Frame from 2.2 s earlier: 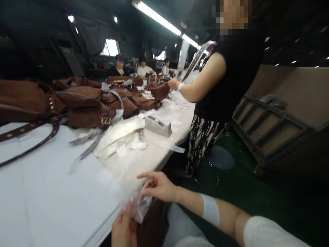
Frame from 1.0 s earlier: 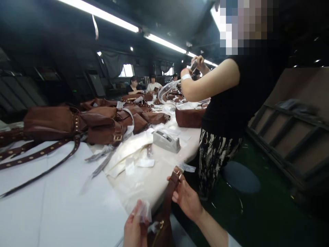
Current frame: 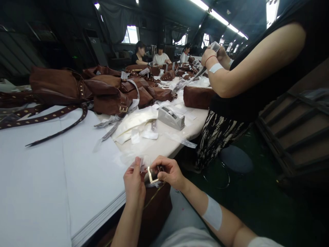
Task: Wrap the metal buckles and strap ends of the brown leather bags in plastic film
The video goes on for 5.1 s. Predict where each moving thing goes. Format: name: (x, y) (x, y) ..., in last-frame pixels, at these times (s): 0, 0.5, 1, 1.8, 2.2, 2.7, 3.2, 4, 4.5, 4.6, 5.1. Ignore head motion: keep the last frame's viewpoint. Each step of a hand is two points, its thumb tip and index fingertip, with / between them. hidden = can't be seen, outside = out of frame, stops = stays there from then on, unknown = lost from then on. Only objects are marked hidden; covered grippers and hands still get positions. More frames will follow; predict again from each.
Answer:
brown leather bag with gold zipper and buckle: (153, 209) (155, 210) (158, 211) (157, 211) (156, 210) (157, 211) (159, 213) (161, 214) (164, 210) (165, 208) (144, 215)
small clear plastic buckle sleeve: (140, 165) (144, 167) (143, 166) (143, 171) (145, 169) (145, 168) (142, 168) (148, 170) (155, 170) (158, 169) (161, 164)
left hand: (140, 157)/(140, 162) (144, 158)/(143, 162) (143, 159)/(143, 162) (142, 164)/(142, 164) (142, 165)/(143, 166) (141, 165)/(142, 164) (141, 167)/(138, 163) (141, 165)/(141, 165) (156, 169)/(150, 166) (157, 170)/(152, 166) (172, 171)/(168, 171)
right hand: (158, 175)/(150, 169) (160, 176)/(154, 170) (155, 180)/(163, 169) (156, 177)/(163, 167) (157, 172)/(164, 163) (159, 172)/(164, 161) (159, 174)/(163, 161) (157, 166)/(158, 162) (160, 168)/(164, 162) (168, 168)/(166, 158) (171, 159)/(172, 158)

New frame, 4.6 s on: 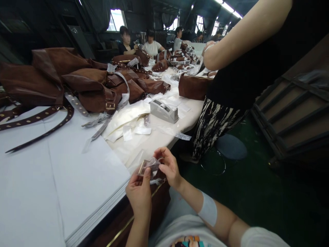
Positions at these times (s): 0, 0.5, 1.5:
brown leather bag with gold zipper and buckle: (157, 204) (136, 213) (125, 237)
small clear plastic buckle sleeve: (148, 167) (152, 160) (169, 174)
left hand: (147, 168)/(143, 164) (164, 166)/(160, 166) (171, 178)/(167, 172)
right hand: (158, 165)/(156, 154) (162, 155)/(164, 153) (172, 176)/(167, 171)

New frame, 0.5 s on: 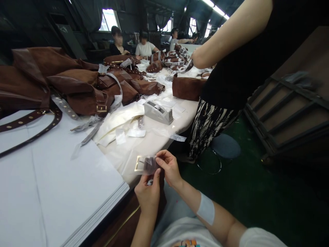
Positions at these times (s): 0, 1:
brown leather bag with gold zipper and buckle: (129, 223) outside
small clear plastic buckle sleeve: (145, 165) (164, 177)
left hand: (158, 170)/(155, 171) (166, 182)/(162, 176)
right hand: (156, 159)/(157, 157) (167, 180)/(162, 175)

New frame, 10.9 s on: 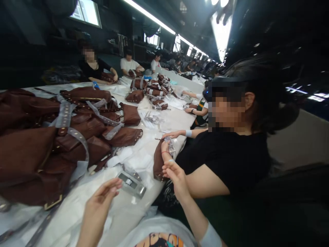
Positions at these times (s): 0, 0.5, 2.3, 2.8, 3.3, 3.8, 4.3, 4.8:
gray tape dispenser: (132, 184) (128, 182) hidden hidden hidden (125, 185) (123, 190) (124, 184)
bunch of white translucent plastic sleeves: (131, 157) (131, 157) (139, 147) (143, 136) (139, 141) (146, 133) (144, 137) (144, 137)
brown leather bag with wrapped studded strap: (125, 137) (125, 137) (125, 137) (125, 137) (118, 130) (122, 134) stops
right hand: (165, 170)/(164, 165) (136, 198)/(137, 184) (169, 142)/(168, 142) (169, 143)/(168, 139) (151, 141)/(151, 141) (139, 142)/(144, 134) (118, 195)/(124, 181) (123, 183)/(129, 171)

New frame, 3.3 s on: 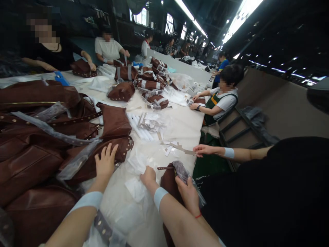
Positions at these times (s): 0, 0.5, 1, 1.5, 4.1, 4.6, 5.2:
gray tape dispenser: hidden outside outside outside (136, 204) stops
bunch of white translucent plastic sleeves: (135, 175) (146, 159) (146, 163) stops
brown leather bag with wrapped studded strap: (95, 158) (102, 163) stops
left hand: (113, 158)/(117, 146) outside outside outside unknown
right hand: (154, 165)/(155, 165) (135, 174)/(142, 157) outside outside outside outside/(53, 241) outside

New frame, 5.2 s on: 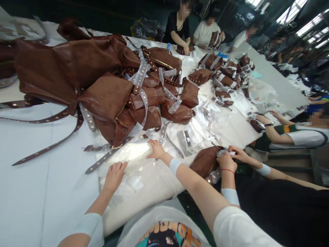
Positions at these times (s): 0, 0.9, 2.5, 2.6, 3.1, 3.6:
stack of long cream plastic sleeves: (131, 155) (136, 156) (159, 128) (157, 127) (148, 144) (148, 144)
handful of small clear plastic sleeves: (135, 183) (135, 183) (135, 183) (135, 183) (135, 183) (130, 189)
left hand: (121, 171)/(126, 164) (126, 166)/(130, 154) (158, 134)/(155, 123) (159, 137)/(156, 124) (126, 181)/(111, 175) (133, 195)/(125, 182)
right hand: (148, 158)/(147, 142) (144, 165)/(145, 153) unknown

